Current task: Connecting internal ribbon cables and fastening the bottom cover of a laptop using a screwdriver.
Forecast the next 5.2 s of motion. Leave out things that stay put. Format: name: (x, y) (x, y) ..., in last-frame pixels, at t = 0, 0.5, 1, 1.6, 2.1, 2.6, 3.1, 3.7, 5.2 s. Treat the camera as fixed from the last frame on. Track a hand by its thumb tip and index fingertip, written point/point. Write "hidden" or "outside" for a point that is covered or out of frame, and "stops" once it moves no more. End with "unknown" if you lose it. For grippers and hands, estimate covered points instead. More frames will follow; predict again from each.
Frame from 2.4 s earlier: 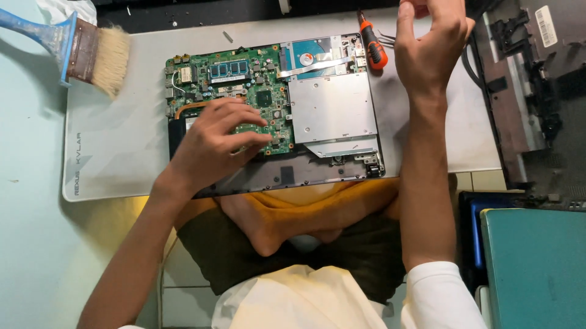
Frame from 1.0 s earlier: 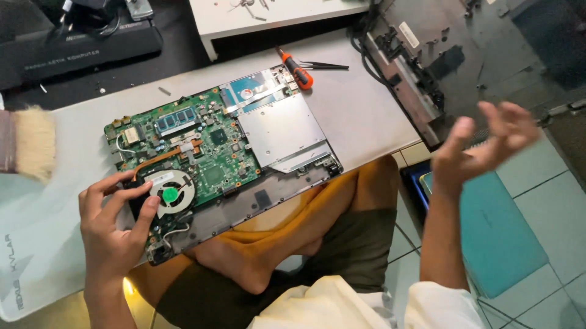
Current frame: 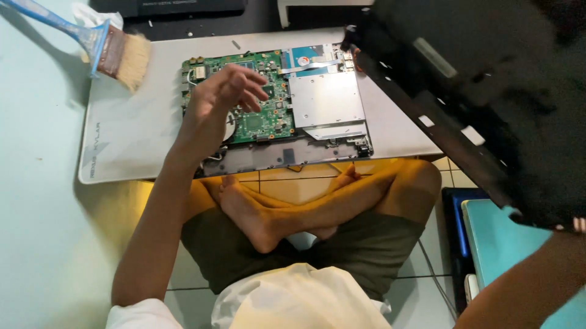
black laptop bottom cover: (485, 105) (254, 87) (267, 105) (265, 110) (265, 72) (257, 72) (278, 116) (306, 56) (267, 107)
left hand: (240, 79)/(267, 82) (90, 73)/(119, 52) (180, 137)/(174, 113) (183, 127)/(175, 108) (170, 124)/(169, 110) (163, 80)/(169, 70) (220, 18)/(231, 29) (184, 109)/(204, 94) (203, 103)/(184, 88)
right hand: (556, 213)/(568, 223) (366, 72)/(369, 73) (354, 105)/(332, 75) (333, 90)/(334, 62) (353, 43)/outside outside (334, 80)/(326, 73) (324, 127)/(338, 111) (344, 127)/(343, 101)

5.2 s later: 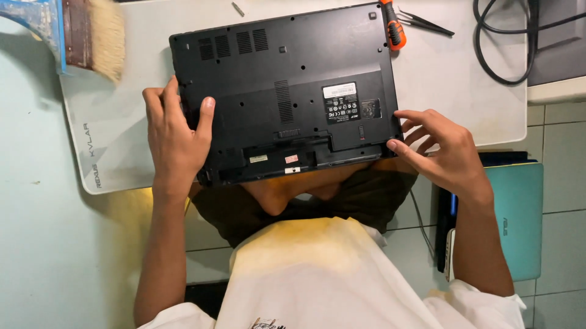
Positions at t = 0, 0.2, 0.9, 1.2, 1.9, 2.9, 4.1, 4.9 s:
orange and black screwdriver: (392, 25) (392, 25) (392, 25) (392, 25) (392, 25) (390, 27) outside (232, 1)
left hand: (208, 103)/(176, 78) (205, 97)/(169, 71) (223, 93)/(167, 61) (222, 93)/(167, 60) (245, 37)/(222, 30) outside outside outside
right hand: (391, 148)/(394, 114) (388, 147)/(392, 114) (324, 84)/(331, 39) (314, 92)/(322, 38) (288, 36)/(309, 19) (380, 11)/(395, 12) (230, 7)/outside (234, 13)/outside

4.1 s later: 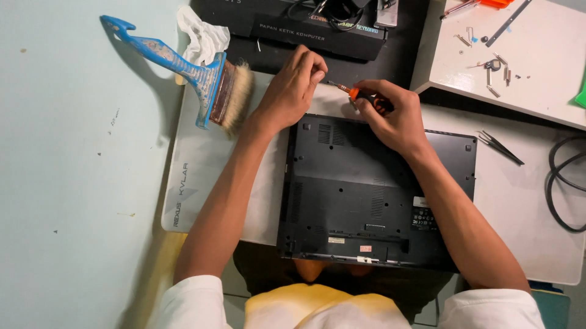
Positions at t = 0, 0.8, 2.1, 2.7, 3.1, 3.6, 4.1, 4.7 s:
left hand: (319, 71)/(320, 68) (306, 70)/(302, 68) (326, 83)/(327, 84) (326, 81)/(326, 83) (326, 82)/(327, 84) (324, 79)/(325, 84) (326, 81)/(325, 85) (318, 71)/(321, 70)
right hand: (363, 103)/(358, 84) (362, 107)/(359, 89) (363, 105)/(358, 89) (363, 106)/(359, 89) (363, 106)/(359, 89) (365, 107)/(359, 89) (363, 106)/(356, 90) (372, 109)/(377, 88)

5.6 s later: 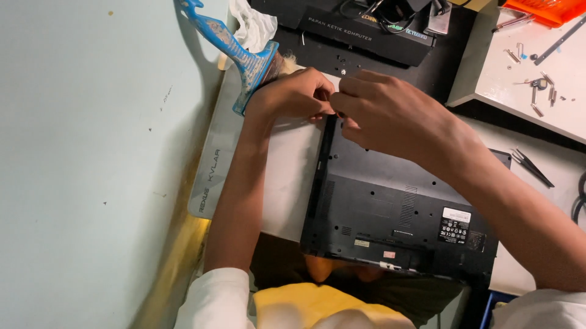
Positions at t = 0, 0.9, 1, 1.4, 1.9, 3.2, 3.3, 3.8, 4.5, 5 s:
orange and black screwdriver: hidden hidden (342, 91) (335, 83) (354, 86) hidden hidden (348, 95) (338, 99) (355, 89)
left hand: (327, 114)/(324, 117) (345, 120)/(357, 94) (335, 111)/(348, 97) (327, 99)/(333, 88) (339, 108)/(347, 97) (345, 117)/(357, 95) (345, 114)/(345, 103) (342, 114)/(354, 104) (329, 107)/(329, 117) (321, 105)/(331, 118)
right hand: (351, 114)/(350, 109) (335, 86)/(370, 80) (330, 95)/(359, 86) (341, 85)/(351, 70) (346, 88)/(359, 84) (339, 82)/(376, 90) (327, 93)/(372, 93) (341, 101)/(361, 86) (348, 106)/(361, 96) (353, 108)/(358, 100)

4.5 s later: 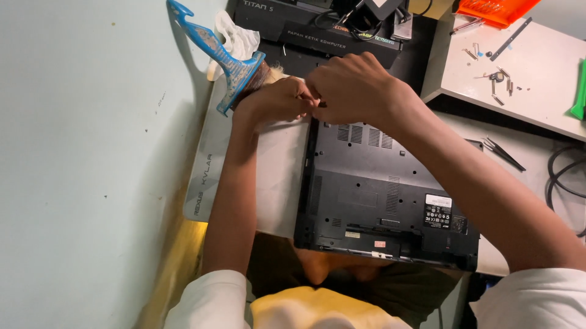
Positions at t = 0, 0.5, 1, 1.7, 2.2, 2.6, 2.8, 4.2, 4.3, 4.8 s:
orange and black screwdriver: (316, 101) (330, 90) (346, 78) (357, 71) (359, 71) (359, 71) (359, 71) (364, 71) (374, 66) (538, 143)
tiny dark screw: hidden hidden hidden hidden hidden hidden hidden (329, 63) (336, 54) (493, 145)
left hand: (309, 111)/(310, 119) (302, 110)/(313, 121) (301, 74)/(310, 67) (309, 68)/(312, 62) (311, 66)/(308, 67) (311, 58)/(308, 61) (307, 59)/(308, 61) (326, 62)/(329, 62) (331, 64)/(334, 49) (401, 130)/(409, 119)
right hand: (326, 107)/(337, 98) (330, 108)/(335, 101) (338, 87)/(337, 79) (355, 75)/(353, 63) (355, 77)/(354, 65) (356, 77)/(355, 66) (357, 78)/(356, 66) (364, 78)/(369, 62) (378, 74)/(388, 61) (537, 140)/(541, 139)

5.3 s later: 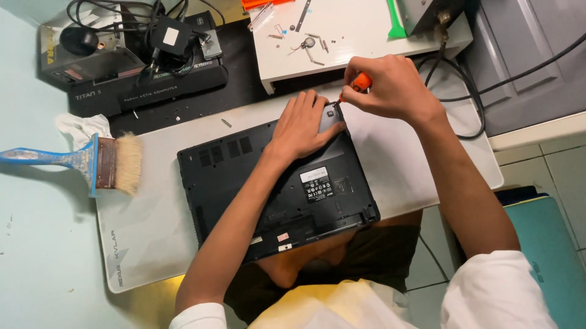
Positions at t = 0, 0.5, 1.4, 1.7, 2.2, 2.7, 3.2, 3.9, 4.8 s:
orange and black screwdriver: (359, 85) hidden hidden hidden hidden hidden (328, 91) (327, 94) hidden
left hand: (343, 125)/(323, 103) (339, 124)/(323, 113) (336, 118)/(331, 103) (338, 116)/(338, 95) (341, 121)/(330, 94) (329, 116)/(333, 99) (330, 113)/(333, 99) (328, 112)/(332, 96) (335, 121)/(324, 106)
right hand: (348, 92)/(356, 85) (332, 102)/(331, 94) (316, 86)/(343, 93) (327, 91)/(337, 80) (322, 85)/(357, 97) (316, 96)/(341, 90) (327, 93)/(346, 89) (331, 96)/(350, 90) (318, 89)/(353, 103)

